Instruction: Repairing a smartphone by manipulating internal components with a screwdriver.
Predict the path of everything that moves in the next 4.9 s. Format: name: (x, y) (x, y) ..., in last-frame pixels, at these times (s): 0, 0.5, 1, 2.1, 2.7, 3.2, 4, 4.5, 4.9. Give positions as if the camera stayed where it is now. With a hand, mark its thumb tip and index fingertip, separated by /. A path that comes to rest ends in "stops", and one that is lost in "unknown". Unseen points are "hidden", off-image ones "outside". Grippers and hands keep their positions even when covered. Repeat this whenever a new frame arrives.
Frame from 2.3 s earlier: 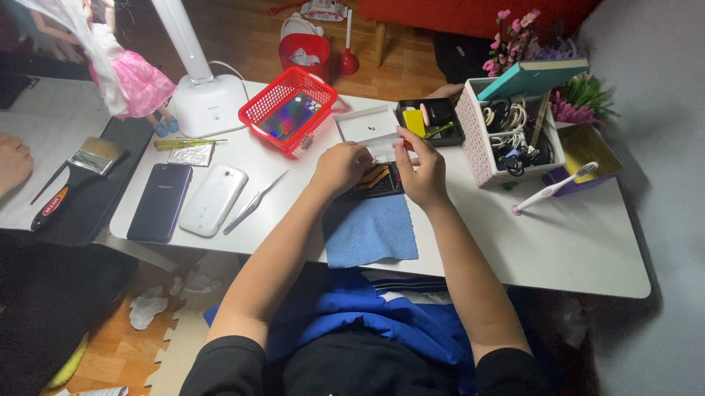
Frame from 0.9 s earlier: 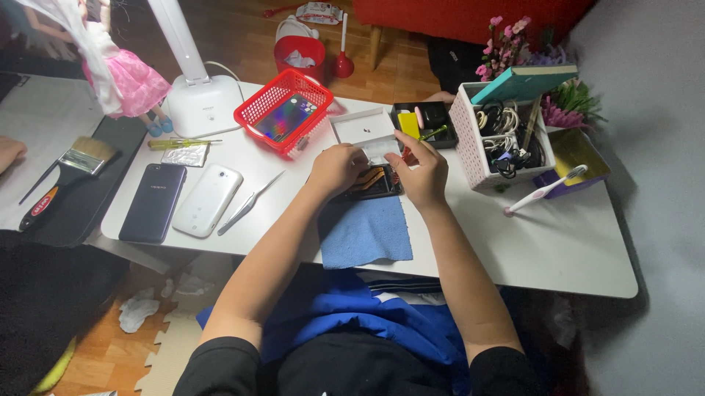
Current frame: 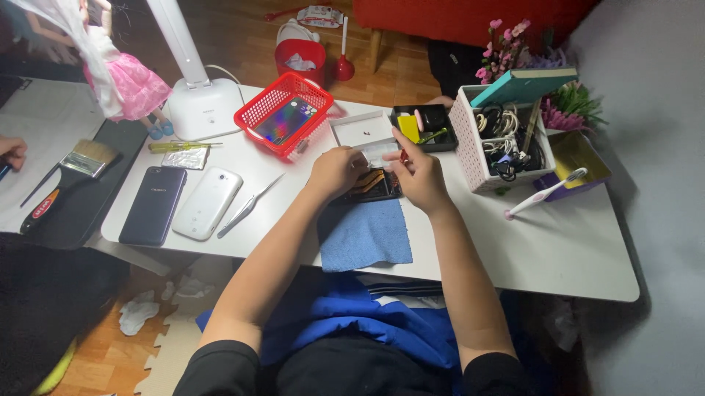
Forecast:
right hand: (394, 163)/(393, 130) (397, 157)/(393, 129) (399, 160)/(396, 128) (393, 151)/(395, 152) (389, 153)/(390, 155) (390, 153)/(391, 154) (408, 144)/(407, 149) (405, 145)/(409, 152) (402, 146)/(406, 154)

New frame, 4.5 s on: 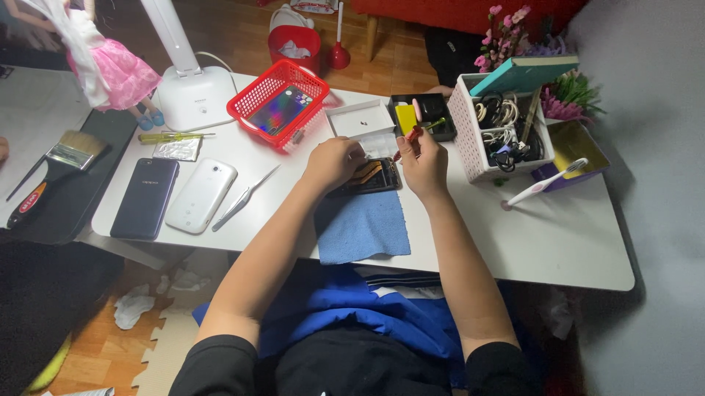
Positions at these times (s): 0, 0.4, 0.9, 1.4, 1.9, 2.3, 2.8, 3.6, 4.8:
right hand: (402, 136)/(406, 143) (399, 137)/(403, 144) (399, 137)/(404, 144) (398, 136)/(403, 144) (398, 137)/(403, 144) (399, 136)/(403, 143) (396, 138)/(402, 142) (389, 144)/(397, 119) (395, 141)/(402, 112)

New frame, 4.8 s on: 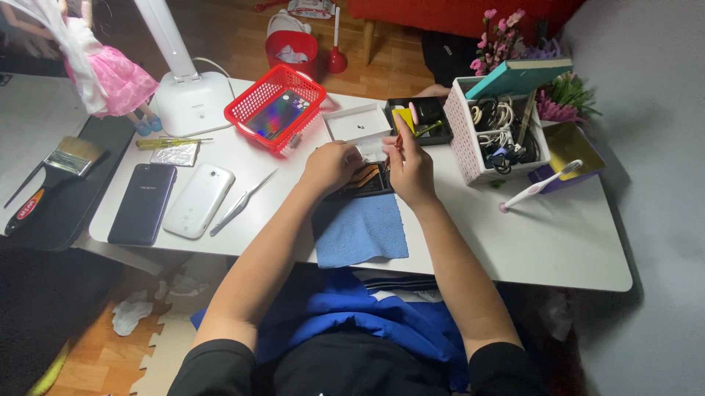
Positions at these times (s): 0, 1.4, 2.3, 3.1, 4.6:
right hand: (392, 145)/(398, 116) (397, 142)/(403, 116) (388, 143)/(394, 116) (383, 149)/(398, 118) (405, 137)/(417, 120)

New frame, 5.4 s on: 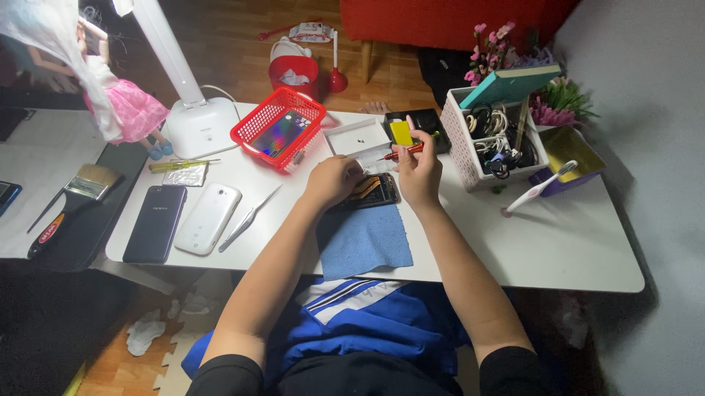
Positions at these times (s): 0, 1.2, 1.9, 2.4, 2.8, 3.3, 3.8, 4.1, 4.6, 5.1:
red precision screwdriver: (403, 152) (388, 159) (396, 157) (409, 159) (410, 161) (409, 163) stops
left hand: (360, 177)/(358, 174) (360, 177)/(358, 175) (360, 177)/(358, 175) (357, 177)/(356, 176) (357, 178)/(355, 177) (357, 178)/(356, 177) (358, 179)/(356, 177) (358, 178)/(356, 176) (374, 189)/(375, 183) (381, 196)/(383, 187)
right hand: (401, 146)/(411, 133) (386, 155)/(388, 147) (400, 150)/(405, 134) (416, 149)/(425, 128) (416, 150)/(420, 133) (413, 153)/(416, 137) (414, 152)/(415, 138) (414, 153)/(414, 139) (414, 152)/(413, 138) (410, 151)/(408, 135)

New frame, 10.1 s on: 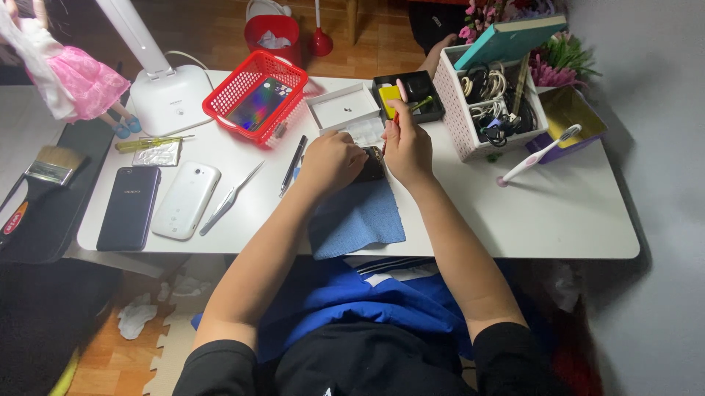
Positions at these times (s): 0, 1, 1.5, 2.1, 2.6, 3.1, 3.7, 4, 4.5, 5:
red precision screwdriver: (390, 133) (390, 133) (390, 132) (388, 130) (383, 134) (384, 135) (384, 133) (392, 136) (413, 131) (408, 131)
left hand: (361, 158)/(361, 154) (361, 159)/(360, 155) (360, 160)/(360, 155) (359, 159)/(359, 154) (360, 161)/(359, 154) (360, 159)/(359, 153) (372, 185)/(356, 153) (372, 185)/(355, 147) (373, 177)/(359, 157) (311, 156)/(293, 130)
right hand: (391, 123)/(387, 105) (389, 122)/(384, 105) (371, 130)/(374, 105) (379, 123)/(377, 104) (385, 117)/(376, 93) (387, 122)/(375, 102) (386, 124)/(378, 105) (377, 124)/(387, 110) (417, 105)/(423, 93) (411, 108)/(417, 93)

